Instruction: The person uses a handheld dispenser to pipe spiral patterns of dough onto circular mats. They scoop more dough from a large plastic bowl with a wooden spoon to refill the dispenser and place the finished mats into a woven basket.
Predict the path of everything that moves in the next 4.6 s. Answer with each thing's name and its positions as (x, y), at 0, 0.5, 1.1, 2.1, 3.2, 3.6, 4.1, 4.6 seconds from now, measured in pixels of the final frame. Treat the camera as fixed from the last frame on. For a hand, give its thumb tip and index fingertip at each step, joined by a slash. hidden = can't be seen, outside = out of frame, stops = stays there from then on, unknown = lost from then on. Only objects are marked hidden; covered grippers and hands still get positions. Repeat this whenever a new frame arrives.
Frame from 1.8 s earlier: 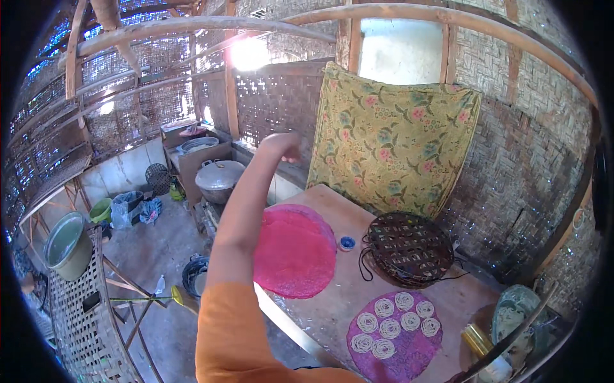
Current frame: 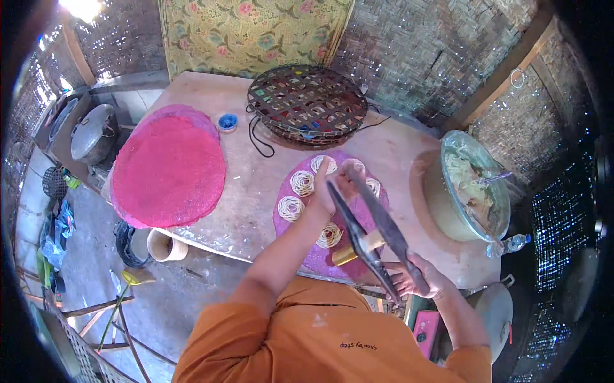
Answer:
wooden dough press with brass nozzle: (374, 235) (371, 235) (375, 243) (374, 185) (382, 187) (398, 187) (402, 186) (392, 191)
left hand: (327, 157)/(351, 163) (312, 150)/(331, 159) (317, 159)/(335, 171) (312, 117)/(330, 128) (334, 113)/(339, 128) (352, 129)/(356, 139) (359, 124)/(360, 133) (357, 129)/(357, 140)
right hand: (411, 251)/(383, 268) (409, 257)/(393, 273) (408, 263)/(396, 284) (403, 201)/(396, 229) (411, 206)/(403, 228) (424, 201)/(422, 227) (426, 202)/(424, 226) (412, 210)/(409, 227)

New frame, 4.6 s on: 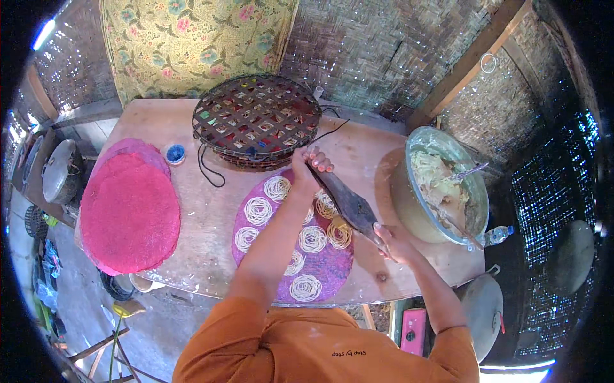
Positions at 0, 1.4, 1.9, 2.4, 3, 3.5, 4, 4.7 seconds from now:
wooden dough press with brass nozzle: (353, 208) (360, 255) (375, 253) (378, 252) (394, 248) (404, 248) (407, 236) (405, 240)
round pink mesh mat: (129, 213) (129, 213) (129, 213) (129, 213) (129, 213) (129, 213) (133, 206) (106, 225)
left hand: (308, 145)/(309, 157) (306, 186)/(305, 197) (326, 189)/(344, 205) (354, 236)/(356, 243) (330, 275)/(335, 249) (216, 229)/(208, 217) (122, 256)/(106, 263) (78, 216)/(78, 200)
right hand: (377, 225)/(376, 241) (388, 265)/(390, 289) (400, 272)/(394, 286) (402, 273)/(392, 284) (409, 272)/(394, 282) (408, 275)/(397, 272) (399, 262)/(396, 259) (406, 269)/(394, 271)

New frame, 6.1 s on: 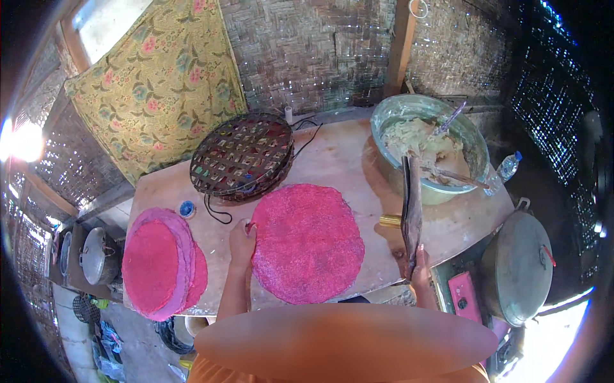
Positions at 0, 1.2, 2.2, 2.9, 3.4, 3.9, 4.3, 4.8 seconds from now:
wooden dough press with brass nozzle: (411, 218) (404, 284) (402, 171) (146, 221) (158, 230) (158, 232) (239, 179) (353, 137)
wooden spoon: (456, 177) hidden hidden (457, 152) (444, 177) (425, 157) (448, 177) (409, 107)
left hand: (254, 225)/(250, 222) (449, 287)/(469, 264) (292, 163)/(298, 134) (157, 214)/(164, 217) (167, 219)/(159, 218) (175, 222)/(164, 216) (260, 177)/(252, 173) (370, 147)/(356, 131)
right hand: (421, 247)/(410, 253) (435, 264)/(427, 257) (507, 192)/(503, 184) (474, 161)/(464, 153) (454, 179)/(438, 171) (438, 164)/(424, 158) (462, 172)/(451, 168) (457, 127)/(447, 125)

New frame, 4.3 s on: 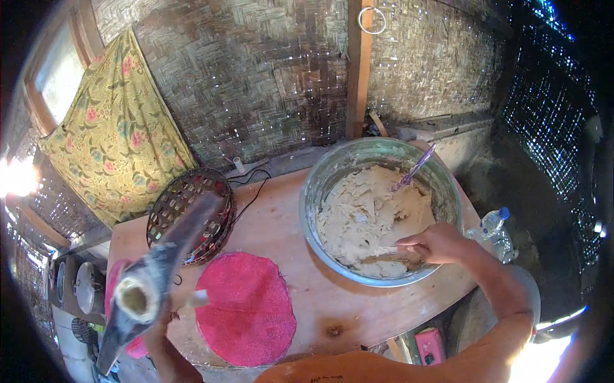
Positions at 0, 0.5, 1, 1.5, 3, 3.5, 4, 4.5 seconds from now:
wooden dough press with brass nozzle: (144, 287) (226, 259) (193, 270) (159, 289) (137, 294) (122, 277) (129, 282) (139, 284)
wooden spoon: (395, 257) (300, 212) (200, 278) (152, 311) (127, 317) (161, 299) (160, 310) (174, 299)
left hand: (158, 286)/(158, 276) (242, 272)/(232, 249) (196, 265)/(179, 247) (169, 287)/(155, 271) (136, 285)/(126, 275) (135, 276)/(126, 260) (134, 275)/(123, 266) (141, 267)/(133, 263)
right hand: (417, 248)/(402, 243) (375, 240)/(364, 229) (258, 284)/(231, 265) (204, 327)/(176, 305) (161, 335)/(141, 319) (212, 330)/(181, 317) (203, 337)/(177, 314) (221, 335)/(209, 309)

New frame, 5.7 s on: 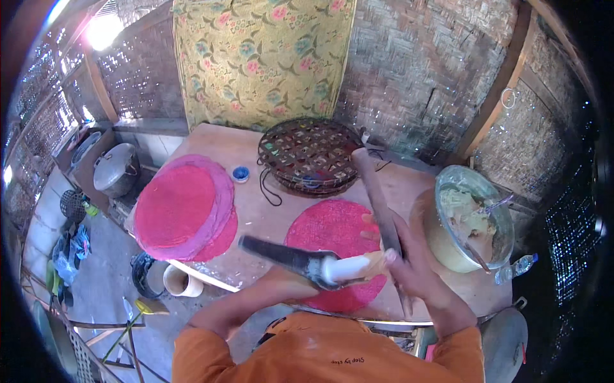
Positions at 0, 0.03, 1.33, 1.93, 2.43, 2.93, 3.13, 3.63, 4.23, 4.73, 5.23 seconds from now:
wooden dough press with brass nozzle: (345, 266) (342, 270) (325, 244) (312, 238) (316, 249) (339, 263) (339, 259) (344, 261) (332, 268) (375, 265) (384, 263)
left hand: (336, 287)/(340, 268) (336, 290)/(339, 274) (261, 195)/(277, 190) (239, 185)/(257, 182) (257, 200)/(269, 200) (282, 206)/(295, 211) (286, 204)/(296, 209) (282, 200)/(295, 205) (281, 208)/(289, 216) (320, 209)/(331, 218) (328, 203)/(336, 213)
right hand: (380, 255)/(383, 210) (378, 262)/(378, 215) (353, 242)/(349, 269) (350, 241)/(349, 269) (347, 253)/(347, 276) (377, 266)/(367, 290) (376, 266)/(373, 294) (380, 272)/(381, 300) (365, 278)/(365, 299) (407, 275)/(404, 301) (414, 273)/(414, 300)

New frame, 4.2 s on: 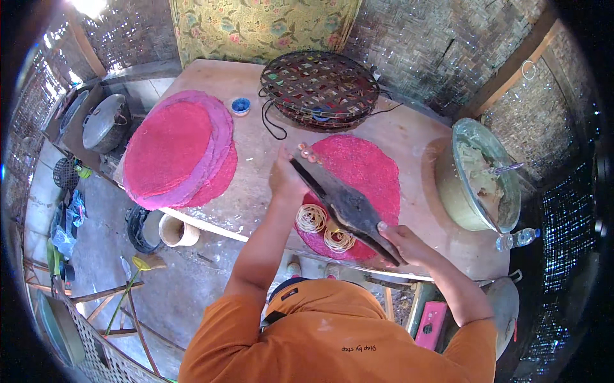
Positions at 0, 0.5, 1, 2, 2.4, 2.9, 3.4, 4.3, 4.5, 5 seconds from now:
wooden dough press with brass nozzle: (347, 209) (392, 210) (403, 208) (408, 195) (414, 192) (413, 197) (427, 191) (429, 189) (432, 190) (439, 192)
left hand: (289, 139)/(299, 148) (332, 142)/(345, 153) (343, 136)/(352, 147) (348, 124)/(357, 139) (348, 125)/(361, 137) (351, 132)/(360, 143) (376, 138)/(393, 146) (388, 208)/(383, 198) (377, 220)/(382, 199) (384, 199)/(385, 196)
right hand: (384, 223)/(381, 247) (426, 223)/(419, 253) (434, 223)/(431, 253) (434, 202)/(433, 231) (442, 198)/(444, 230) (439, 204)/(441, 232) (451, 202)/(447, 228) (452, 205)/(442, 227) (453, 209)/(442, 228) (462, 217)/(448, 236)

